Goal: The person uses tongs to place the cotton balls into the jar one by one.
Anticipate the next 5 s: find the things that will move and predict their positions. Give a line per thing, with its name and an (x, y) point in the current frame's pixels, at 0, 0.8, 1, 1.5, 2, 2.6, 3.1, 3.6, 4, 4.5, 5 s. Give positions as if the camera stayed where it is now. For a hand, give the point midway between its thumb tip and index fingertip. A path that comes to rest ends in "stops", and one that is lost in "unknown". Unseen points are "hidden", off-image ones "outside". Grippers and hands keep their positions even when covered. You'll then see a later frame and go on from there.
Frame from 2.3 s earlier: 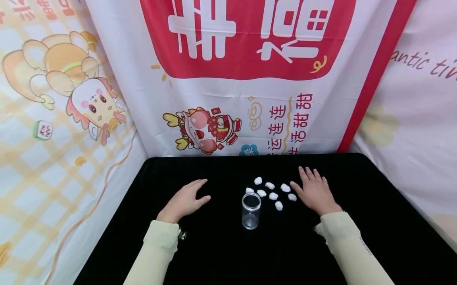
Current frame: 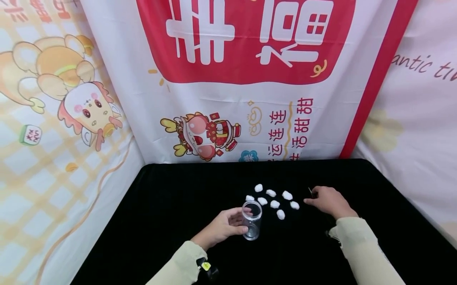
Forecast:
metal tweezers: (316, 200) (316, 200) (318, 203) (318, 202) (313, 196) (308, 180) (309, 180) (309, 178) (309, 178) (304, 178) (303, 180)
right hand: (305, 198) (308, 196) (308, 196) (307, 193) (304, 185) (304, 175) (306, 175) (308, 173) (308, 172) (303, 173) (301, 175)

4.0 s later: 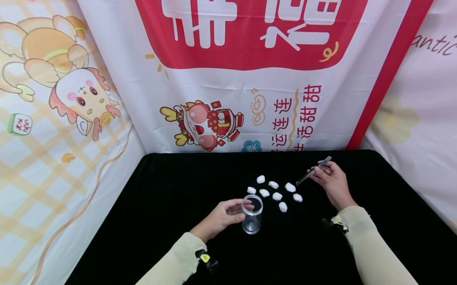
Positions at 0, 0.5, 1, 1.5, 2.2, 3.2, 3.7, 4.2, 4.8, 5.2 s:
white cotton ball: (290, 188) (290, 188) (290, 188) (289, 188) (290, 189) (293, 184) (293, 180) (293, 179) (291, 177) (290, 176)

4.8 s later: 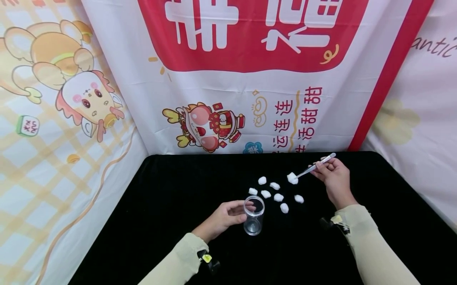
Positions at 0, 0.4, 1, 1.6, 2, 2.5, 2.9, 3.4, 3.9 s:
metal tweezers: (316, 166) (314, 164) (313, 162) (312, 161) (310, 161) (309, 161) (308, 161) (305, 162) (298, 165)
white cotton ball: (293, 178) (291, 177) (288, 176) (287, 176) (285, 175) (284, 176) (282, 178) (279, 179) (273, 183)
right hand: (314, 161) (314, 159) (312, 158) (311, 156) (310, 156) (309, 155) (308, 155) (305, 156) (298, 159)

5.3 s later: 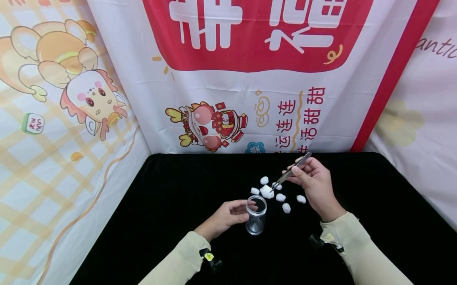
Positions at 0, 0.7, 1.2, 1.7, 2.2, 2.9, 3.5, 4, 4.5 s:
metal tweezers: (291, 171) (283, 178) (278, 181) (275, 183) (275, 183) (278, 181) (285, 176) (294, 171) (298, 169)
white cotton ball: (267, 192) (260, 199) (257, 203) (257, 227) stops
right hand: (290, 165) (282, 170) (276, 174) (274, 176) (274, 176) (277, 174) (285, 169) (294, 164) (298, 162)

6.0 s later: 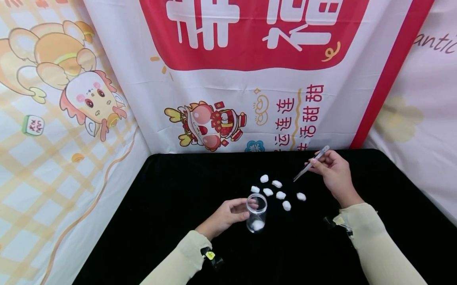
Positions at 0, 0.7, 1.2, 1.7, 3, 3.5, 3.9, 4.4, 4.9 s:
metal tweezers: (311, 164) (312, 168) (312, 171) (311, 172) (309, 176) stops
right hand: (309, 159) (309, 162) (308, 165) (308, 167) (304, 171) stops

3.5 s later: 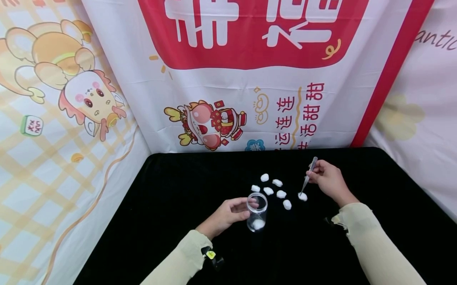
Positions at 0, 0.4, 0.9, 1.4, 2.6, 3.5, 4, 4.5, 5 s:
metal tweezers: (308, 176) (309, 175) (310, 174) (310, 176) (315, 169) (315, 163) (308, 163) (304, 163) (303, 163)
white cotton ball: (303, 196) (303, 196) (303, 196) (305, 198) (304, 192) (299, 186) (290, 186) (285, 186) (282, 185)
right hand: (305, 171) (306, 170) (306, 170) (306, 170) (311, 162) (312, 157) (306, 157) (303, 157) (302, 157)

